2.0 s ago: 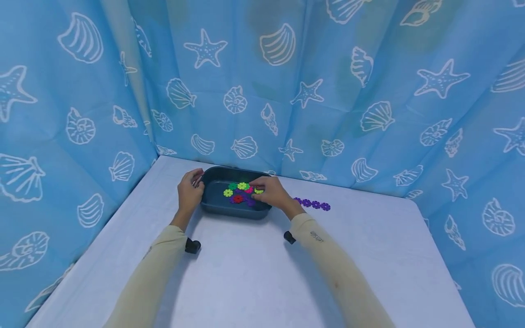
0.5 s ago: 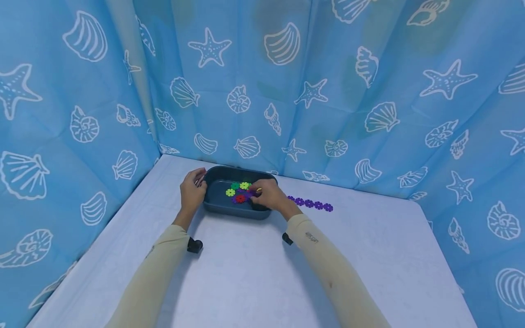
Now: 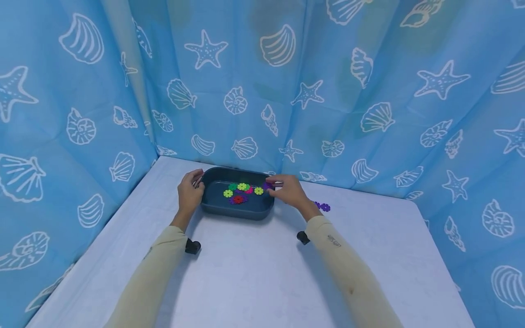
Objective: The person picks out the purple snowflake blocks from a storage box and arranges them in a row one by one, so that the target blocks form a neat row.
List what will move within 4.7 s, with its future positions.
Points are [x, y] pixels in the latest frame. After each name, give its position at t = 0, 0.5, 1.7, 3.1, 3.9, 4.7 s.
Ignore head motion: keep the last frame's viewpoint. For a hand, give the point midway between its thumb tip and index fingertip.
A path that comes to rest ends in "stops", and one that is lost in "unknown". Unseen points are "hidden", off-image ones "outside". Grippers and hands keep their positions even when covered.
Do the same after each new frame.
purple snowflake block: [269, 186] [312, 192] [335, 207] stops
right hand: [271, 185] [313, 190] [335, 206] [257, 188] [247, 197] [247, 197]

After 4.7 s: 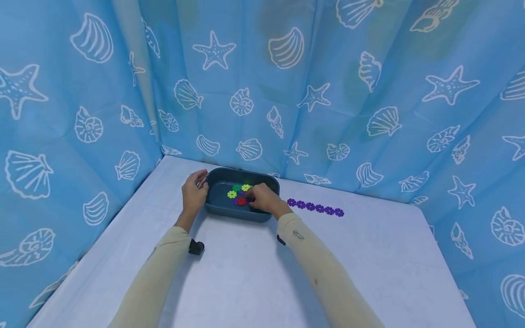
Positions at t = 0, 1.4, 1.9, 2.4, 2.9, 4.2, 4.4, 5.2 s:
purple snowflake block: [243, 195] [244, 195] [246, 197] [247, 200] [248, 200] [277, 186] [299, 189] [350, 212]
right hand: [251, 199] [250, 193] [250, 197] [249, 200] [249, 202] [278, 185] [299, 187] [348, 208]

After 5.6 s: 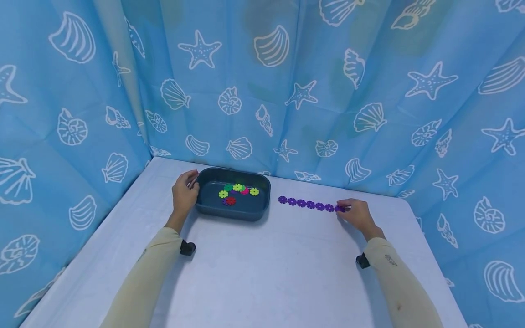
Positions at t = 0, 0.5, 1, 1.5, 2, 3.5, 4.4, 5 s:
right hand: [338, 207] [336, 204] [287, 183] [237, 196] [234, 200] [233, 191] stops

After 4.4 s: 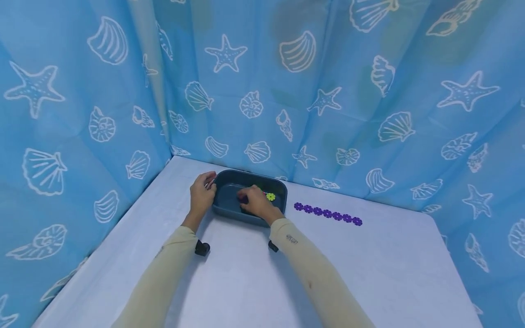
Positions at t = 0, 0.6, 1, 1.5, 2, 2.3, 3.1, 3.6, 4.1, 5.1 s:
purple snowflake block: [244, 200] [245, 199] [246, 194] [284, 188] [347, 203] [369, 216] [370, 223] stops
right hand: [244, 198] [246, 195] [247, 191] [284, 185] [344, 199] [366, 212] [367, 218] [347, 198] [282, 185] [251, 198]

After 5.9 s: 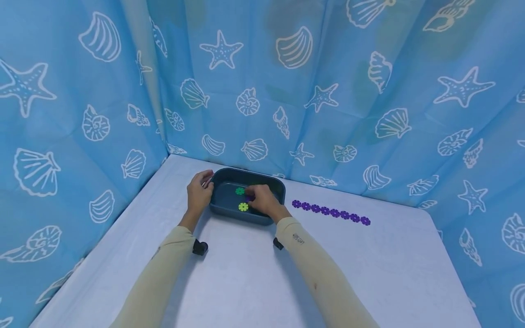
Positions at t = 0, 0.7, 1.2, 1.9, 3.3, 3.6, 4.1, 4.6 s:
purple snowflake block: [250, 196] [249, 194] [252, 186] [321, 192] [377, 223] stops
right hand: [251, 195] [249, 191] [254, 182] [320, 188] [375, 218] [375, 216] [333, 191] [273, 191]

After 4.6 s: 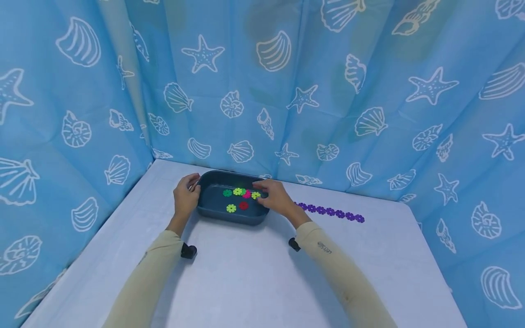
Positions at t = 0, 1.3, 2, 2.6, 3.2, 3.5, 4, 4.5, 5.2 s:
purple snowflake block: hidden hidden hidden [244, 198] [241, 195] [240, 192] [245, 187] [304, 185] [364, 213]
yellow-green snowflake block: [256, 195] [245, 198] [240, 200] [235, 202] stops
right hand: [259, 191] [251, 197] [249, 196] [246, 196] [243, 191] [243, 188] [249, 182] [306, 182] [365, 210]

